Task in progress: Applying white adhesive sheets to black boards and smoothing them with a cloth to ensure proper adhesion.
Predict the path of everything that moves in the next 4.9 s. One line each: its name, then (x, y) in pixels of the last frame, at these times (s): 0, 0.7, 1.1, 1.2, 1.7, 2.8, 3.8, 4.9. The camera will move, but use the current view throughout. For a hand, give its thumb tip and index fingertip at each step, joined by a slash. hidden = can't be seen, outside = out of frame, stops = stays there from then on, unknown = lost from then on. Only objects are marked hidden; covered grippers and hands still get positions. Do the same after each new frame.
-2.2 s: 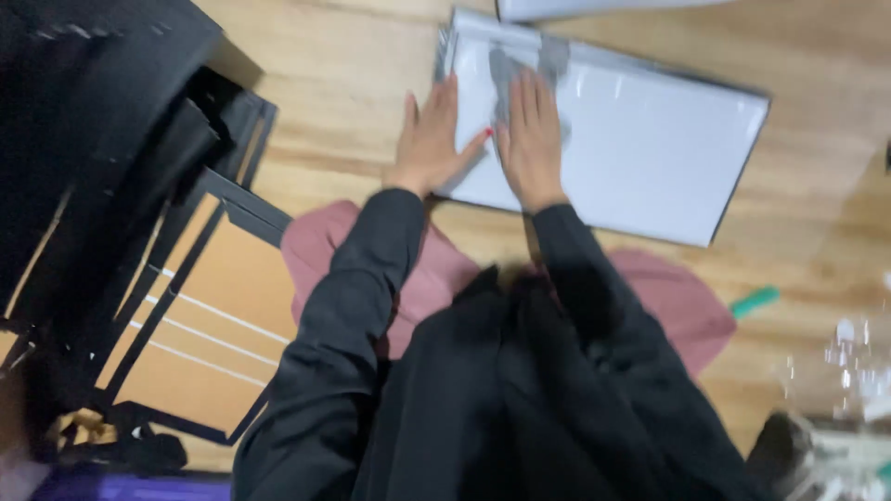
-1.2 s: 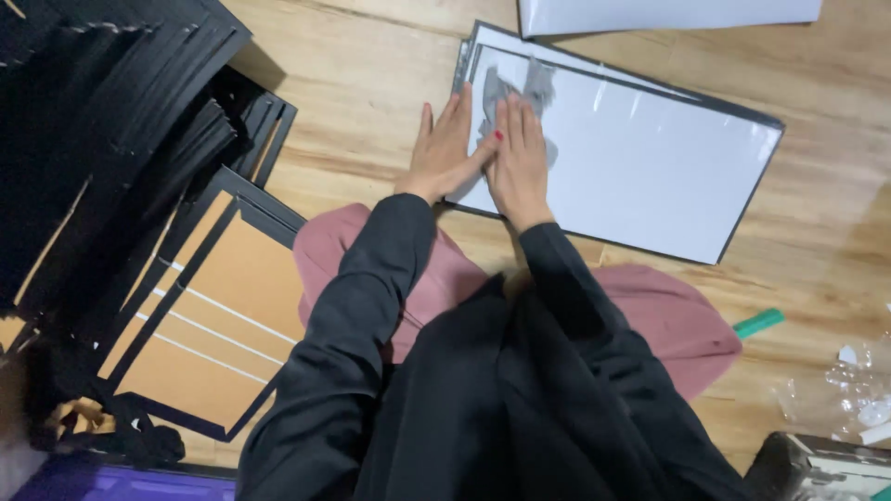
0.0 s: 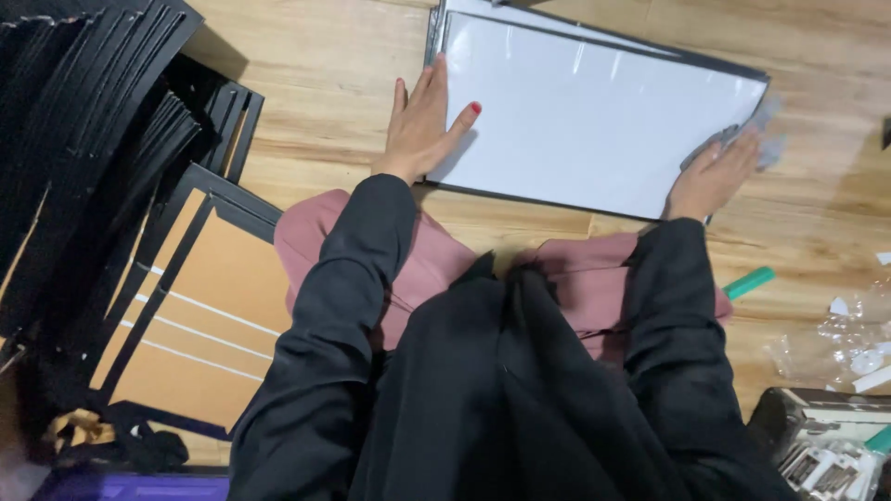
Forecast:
grey cloth: (735, 147) (522, 34) (518, 29) (519, 38) (666, 98) (684, 125) (523, 172) (575, 82)
left hand: (477, 105)/(439, 57) (481, 111)/(441, 56) (481, 116)/(441, 59) (481, 113)/(438, 57) (471, 110)/(432, 58) (449, 94)/(426, 55) (461, 89)/(430, 46) (507, 130)/(455, 65)
right hand: (714, 141)/(744, 124) (494, 73)/(507, 34) (489, 65)/(501, 27) (492, 68)/(503, 28) (643, 128)/(653, 101) (645, 145)/(667, 126) (514, 204)/(516, 167) (565, 97)/(570, 58)

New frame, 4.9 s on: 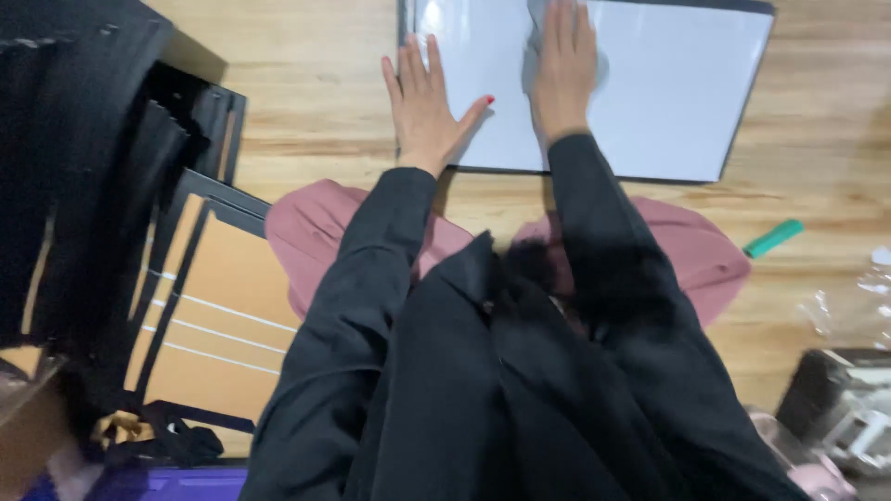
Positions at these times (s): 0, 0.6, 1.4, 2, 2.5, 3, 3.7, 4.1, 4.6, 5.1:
grey cloth: (562, 42) (675, 51) (490, 39) (469, 60) (438, 191) (439, 213) (472, 244) (340, 297) (688, 185) (690, 173)
black-edged brown board: hidden hidden hidden hidden hidden hidden (157, 351) (169, 370) (529, 145) (574, 131)
left hand: (493, 99)/(431, 38) (470, 55)/(430, 11) (415, 73)/(385, 28) (63, 135)/outside outside (61, 248)/outside (274, 267)/(202, 245) (63, 348)/(36, 380) (458, 65)/outside (442, 126)/(425, 77)
right hand: (554, 59)/(554, 15) (636, 64)/(669, 41) (484, 62)/(485, 33) (474, 82)/(459, 52) (433, 203)/(419, 194) (463, 226)/(444, 217) (490, 237)/(484, 226) (313, 324)/(318, 236) (708, 133)/(728, 129) (720, 134)/(744, 141)

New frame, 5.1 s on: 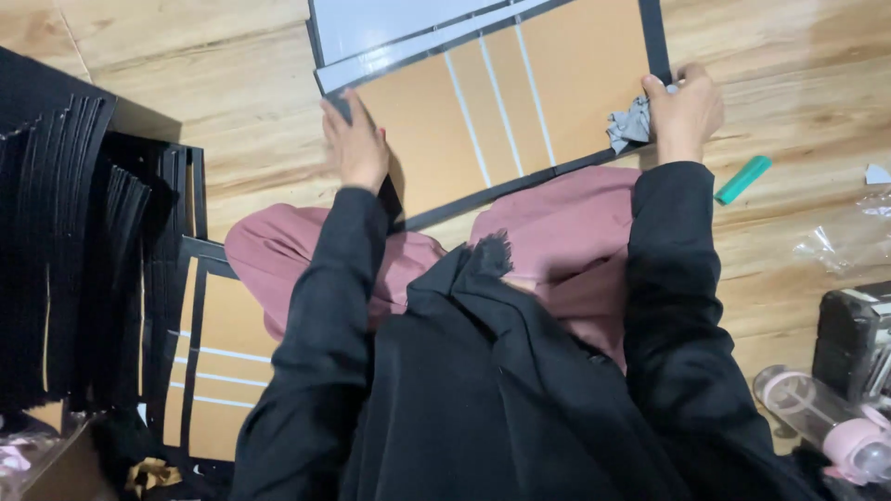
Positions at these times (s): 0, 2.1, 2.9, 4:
grey cloth: (632, 124) (682, 121) (663, 77) (665, 80)
black-edged brown board: (501, 109) (479, 82) stops
white adhesive sheet: hidden (467, 78) (491, 102) (487, 105)
left hand: (374, 131)/(346, 90) (232, 17)/outside (342, 68)/(313, 80) (344, 72)/(316, 83)
right hand: (649, 79)/(676, 80) (703, 73)/(704, 76) (644, 48)/(656, 52) (648, 50)/(663, 53)

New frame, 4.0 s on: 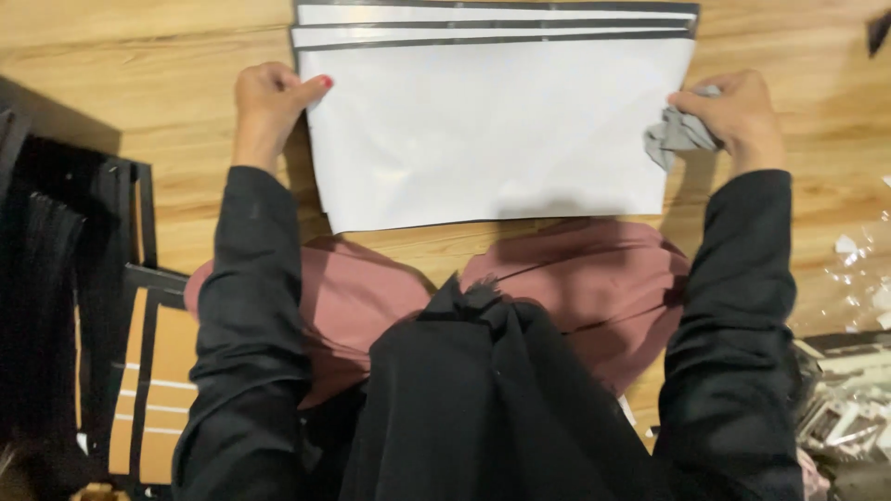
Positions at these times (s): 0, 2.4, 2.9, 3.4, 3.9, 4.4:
grey cloth: (681, 132) (514, 85) (415, 114) (374, 219) (560, 110) (566, 105)
white adhesive sheet: (490, 132) (496, 127) (494, 112) (499, 121) (504, 130) (506, 127)
left hand: (328, 82)/(294, 97) (320, 64)/(285, 82) (317, 60)/(284, 80) (316, 63)/(287, 86) (327, 129)/(314, 155) (322, 129)/(300, 146)
right hand: (670, 97)/(684, 102) (510, 103)/(524, 59) (406, 134)/(412, 93) (345, 239)/(328, 235) (539, 134)/(569, 99) (527, 131)/(574, 96)

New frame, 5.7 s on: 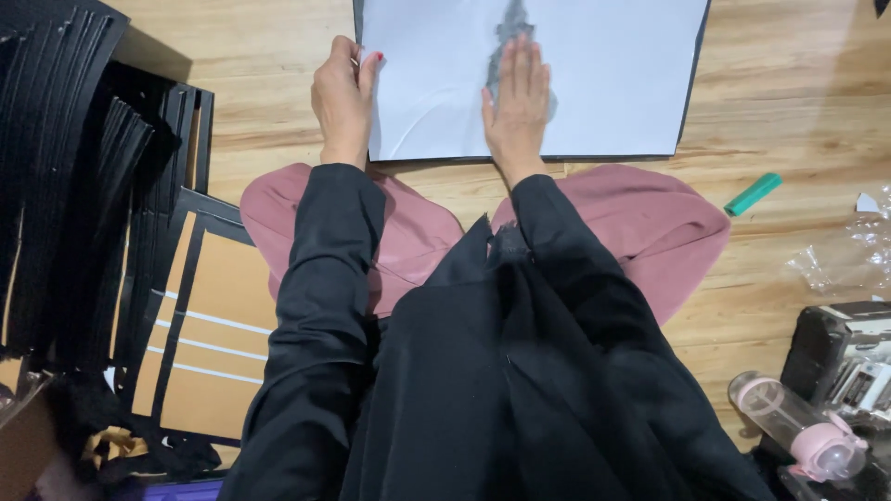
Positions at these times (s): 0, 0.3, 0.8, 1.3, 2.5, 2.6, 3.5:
grey cloth: (514, 53) (489, 51) (464, 55) (434, 72) (396, 142) (396, 144) (428, 109)
white adhesive sheet: (529, 64) (521, 63) (520, 65) (517, 67) (514, 75) stops
left hand: (374, 52)/(357, 68) (366, 49)/(349, 66) (365, 49)/(347, 63) (357, 49)/(342, 65) (340, 65)/(332, 80) stops
right hand: (485, 87)/(511, 45) (465, 87)/(483, 46) (443, 95)/(456, 52) (421, 114)/(427, 73) (399, 170)/(376, 150) (406, 161)/(378, 153) (432, 142)/(416, 117)

